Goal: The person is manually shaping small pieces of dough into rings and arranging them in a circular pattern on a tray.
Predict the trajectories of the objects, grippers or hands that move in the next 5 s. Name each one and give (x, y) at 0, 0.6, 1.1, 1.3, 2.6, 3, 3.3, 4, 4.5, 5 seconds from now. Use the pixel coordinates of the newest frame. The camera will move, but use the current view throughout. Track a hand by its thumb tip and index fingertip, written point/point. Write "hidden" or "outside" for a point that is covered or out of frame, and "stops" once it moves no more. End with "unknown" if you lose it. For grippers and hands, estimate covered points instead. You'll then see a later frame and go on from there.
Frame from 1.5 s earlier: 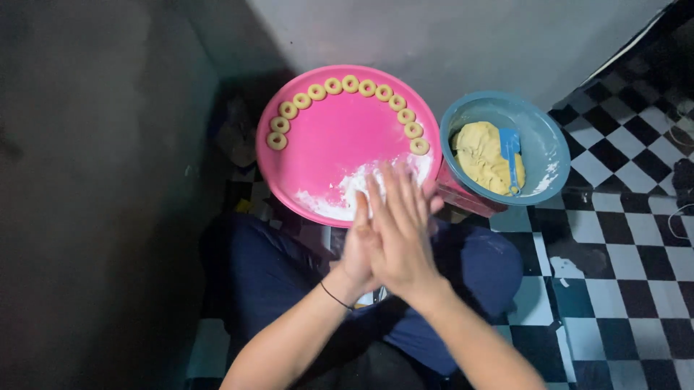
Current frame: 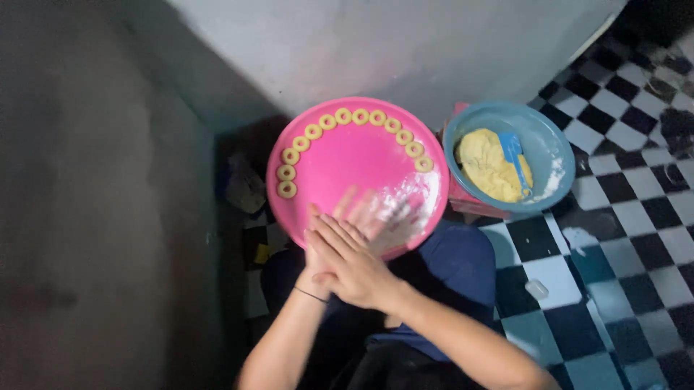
small piece of yellow dough: hidden hidden hidden hidden hidden hidden hidden (481, 139) (356, 174) (355, 198)
left hand: (308, 208)/(355, 187) (390, 215)/(390, 177) (469, 212)/(470, 190) (478, 219)/(456, 204) (479, 215)/(461, 202) (477, 219)/(462, 203) (480, 217)/(465, 202) (493, 210)/(472, 199) (342, 162)/(360, 166) (300, 180)/(326, 158)
right hand: (311, 275)/(307, 232) (428, 188)/(386, 194) (459, 184)/(432, 156) (444, 179)/(427, 157) (439, 173)/(434, 165) (449, 168)/(434, 151) (443, 171)/(438, 164) (467, 143)/(464, 137) (366, 197)/(358, 169) (320, 233)/(310, 194)

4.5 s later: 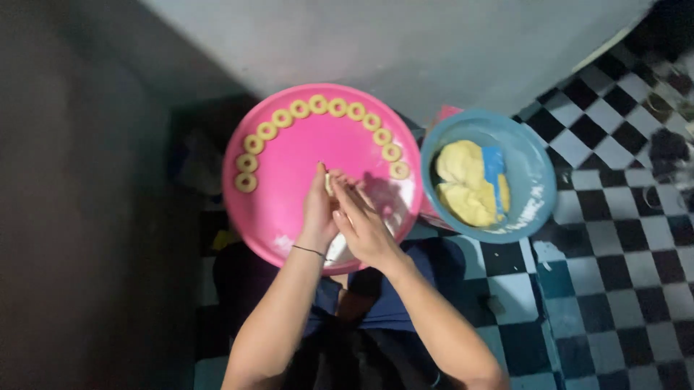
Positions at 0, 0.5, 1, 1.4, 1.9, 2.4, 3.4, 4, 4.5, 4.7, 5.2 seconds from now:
small piece of yellow dough: (330, 184) (327, 207) (324, 228) hidden hidden hidden (340, 166) (335, 173) (336, 178) stops
left hand: (317, 166)/(336, 174) (267, 182)/(300, 159) (280, 172)/(314, 160) (321, 186)/(313, 170) (318, 186)/(312, 169) (319, 188)/(313, 171) (320, 186)/(314, 171) (323, 186)/(317, 170) (324, 187)/(318, 169) (324, 186)/(317, 169) (298, 174)/(298, 162)
right hand: (335, 213)/(330, 181) (277, 249)/(272, 203) (324, 233)/(310, 217) (335, 187)/(327, 169) (313, 169)/(322, 177) (324, 174)/(327, 180) (332, 180)/(333, 179) (335, 200)/(331, 181) (335, 196)/(330, 176) (339, 187)/(333, 164) (343, 189)/(330, 172)

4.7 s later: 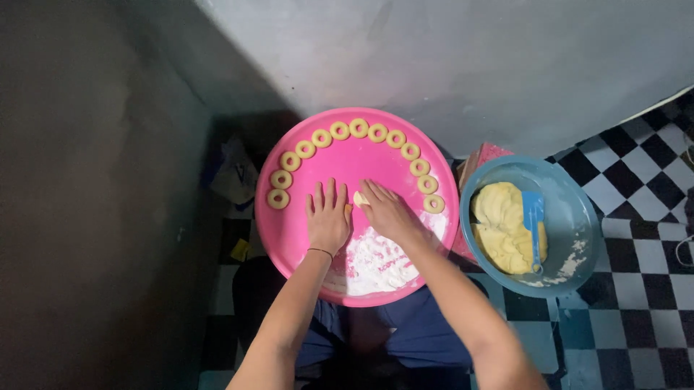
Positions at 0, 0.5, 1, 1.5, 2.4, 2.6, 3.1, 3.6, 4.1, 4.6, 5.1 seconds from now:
left hand: (350, 205)/(345, 186) (327, 192)/(328, 179) (305, 252)/(290, 238) (313, 251)/(300, 232) (298, 271)/(286, 251) (307, 256)/(299, 236) (293, 245)/(289, 238) (340, 205)/(336, 189) (349, 197)/(342, 179) stops
right hand: (364, 206)/(361, 183) (368, 209)/(356, 190) (365, 199)/(366, 189) (364, 215)/(360, 200) (368, 197)/(372, 175) (370, 216)/(363, 193) (367, 211)/(362, 191) (358, 214)/(356, 193) (360, 200)/(362, 176) (366, 207)/(363, 197) (359, 221)/(360, 196)

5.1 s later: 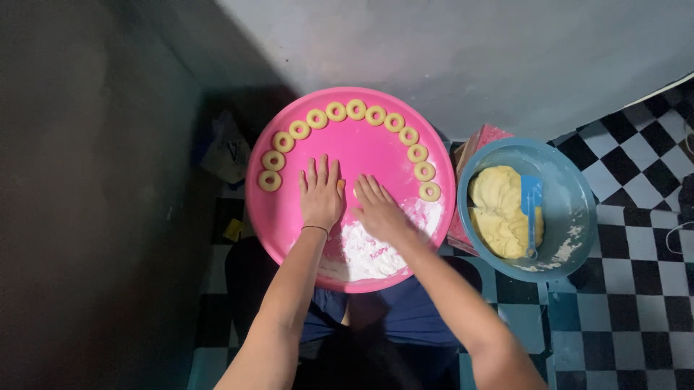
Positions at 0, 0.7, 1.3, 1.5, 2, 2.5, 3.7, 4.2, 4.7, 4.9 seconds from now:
small piece of yellow dough: (358, 193) (375, 164) (373, 171) (373, 173) (371, 178) hidden hidden hidden (376, 184) hidden
right hand: (354, 207)/(355, 181) (369, 167)/(371, 154) (352, 189)/(351, 167) (357, 173)/(356, 154) (364, 180)/(369, 173) (355, 189)/(357, 167) (365, 187)/(360, 174) (370, 179)/(367, 159) (370, 184)/(367, 166) (360, 177)/(357, 156)

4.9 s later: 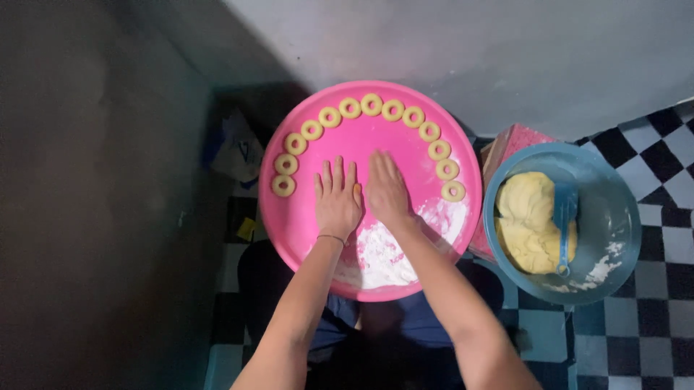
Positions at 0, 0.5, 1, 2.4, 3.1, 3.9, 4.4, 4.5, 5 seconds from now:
small piece of yellow dough: hidden hidden hidden (374, 176) (384, 175) (380, 191) (374, 183) stops
right hand: (372, 179)/(370, 158) (364, 181)/(362, 163) (366, 187)/(363, 167) (371, 154)/(377, 130) (375, 207)/(378, 181) (386, 195)/(382, 178) (371, 189)/(372, 170) (394, 178)/(395, 155) (369, 204)/(371, 180)

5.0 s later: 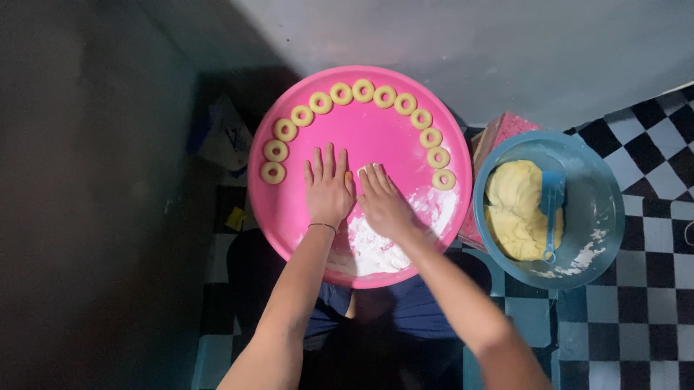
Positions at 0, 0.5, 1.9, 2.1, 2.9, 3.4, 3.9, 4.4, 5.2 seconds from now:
right hand: (360, 194)/(362, 170) (367, 184)/(372, 159) (378, 163)/(373, 156) (370, 178)/(371, 154) (372, 175)/(370, 160) (367, 151)/(375, 129) (371, 167)/(364, 155) (368, 163)/(370, 139) (372, 180)/(370, 167)

